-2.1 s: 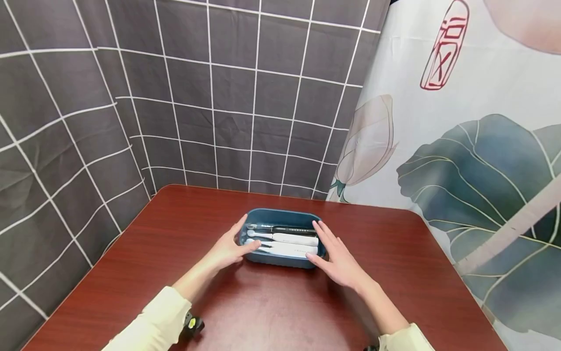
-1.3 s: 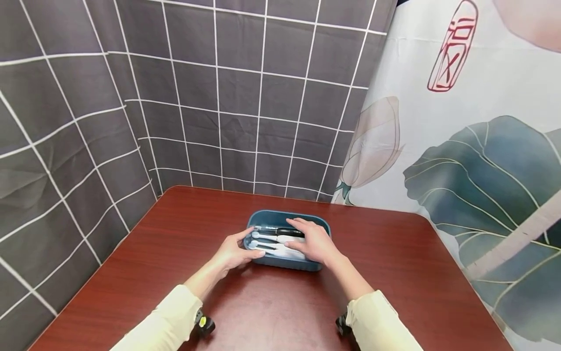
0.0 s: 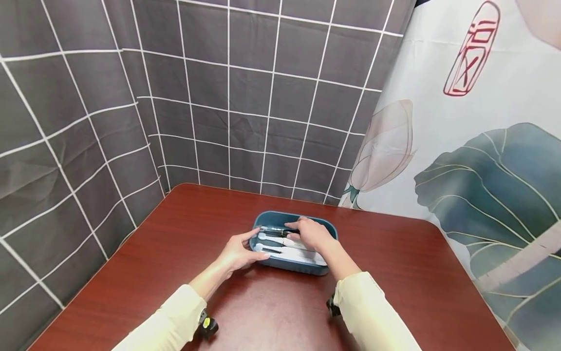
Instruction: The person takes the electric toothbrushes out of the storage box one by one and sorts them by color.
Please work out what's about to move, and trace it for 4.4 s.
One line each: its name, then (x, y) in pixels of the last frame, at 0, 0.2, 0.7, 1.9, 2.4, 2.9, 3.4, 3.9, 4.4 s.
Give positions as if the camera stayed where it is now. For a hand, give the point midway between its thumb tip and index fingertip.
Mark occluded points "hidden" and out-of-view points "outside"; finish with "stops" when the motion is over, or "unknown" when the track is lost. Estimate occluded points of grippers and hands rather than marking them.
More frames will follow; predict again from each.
black electric toothbrush: (290, 231) (290, 231) (289, 232) (299, 209) (336, 200) (352, 202) (365, 203) (371, 206) (373, 211)
right hand: (289, 233) (288, 232) (288, 235) (297, 210) (338, 195) (355, 195) (368, 195) (375, 199) (377, 204)

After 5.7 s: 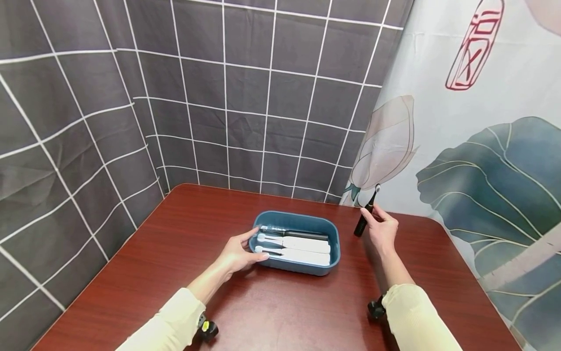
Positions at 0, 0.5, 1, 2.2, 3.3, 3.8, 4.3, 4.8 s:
white electric toothbrush: (297, 242) (297, 242) (297, 242) (297, 242) (293, 243) (294, 244) (299, 236) (312, 223)
right hand: (372, 206) (373, 207) (374, 205) (312, 222) (283, 247) (284, 247) (292, 235) (309, 223)

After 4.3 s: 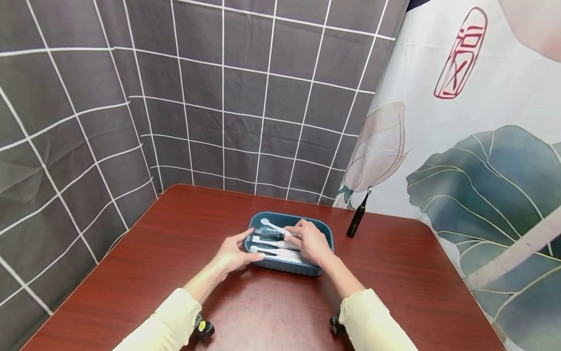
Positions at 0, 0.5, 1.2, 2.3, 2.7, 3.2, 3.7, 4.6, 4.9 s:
white electric toothbrush: (295, 237) (307, 224) (354, 218) (403, 227) (408, 223) (412, 220) (416, 224) stops
right hand: (287, 236) (305, 223) (356, 212) (409, 221) (414, 216) (419, 214) (423, 217) (420, 223) (417, 229)

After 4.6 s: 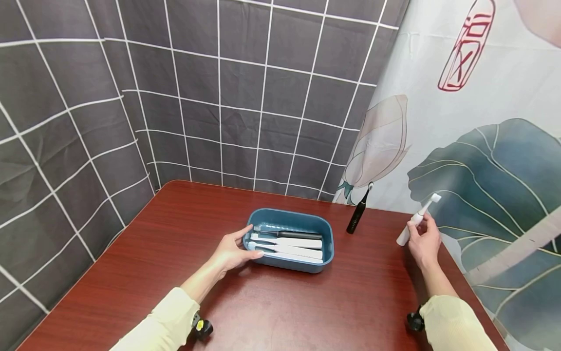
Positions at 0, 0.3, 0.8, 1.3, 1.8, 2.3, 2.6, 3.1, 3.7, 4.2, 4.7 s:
right hand: (421, 219) (418, 226) (417, 227) (432, 227) (351, 219) (312, 223) (305, 225) (296, 232) (290, 231) (287, 230) (284, 233)

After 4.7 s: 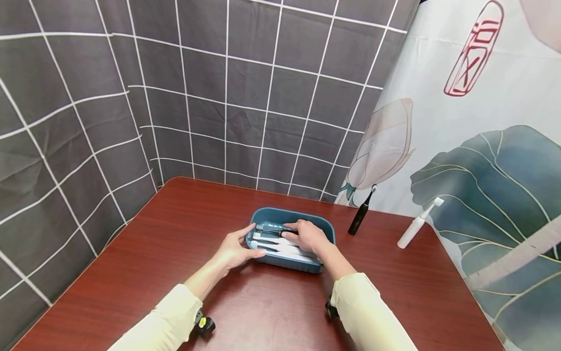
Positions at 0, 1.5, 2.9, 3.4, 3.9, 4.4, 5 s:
black electric toothbrush: (290, 231) (295, 218) (354, 210) (365, 218) (367, 223) (364, 228) (364, 227)
right hand: (287, 232) (289, 219) (356, 205) (368, 213) (371, 219) stops

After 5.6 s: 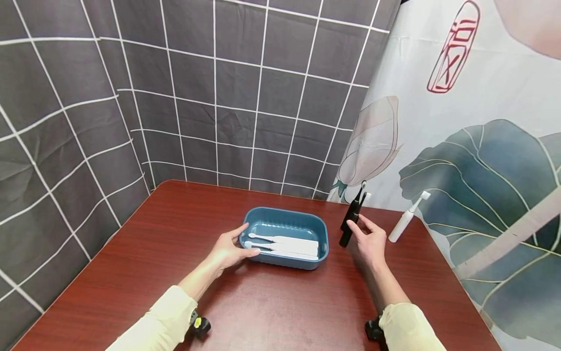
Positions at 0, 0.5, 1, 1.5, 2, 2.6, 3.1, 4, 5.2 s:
white electric toothbrush: (286, 240) (286, 240) (286, 240) (286, 240) (286, 240) (286, 240) (283, 241) (284, 235) (318, 212)
right hand: (358, 219) (356, 219) (367, 221) (330, 210) (299, 216) (278, 233) (275, 242) (277, 238) (317, 209)

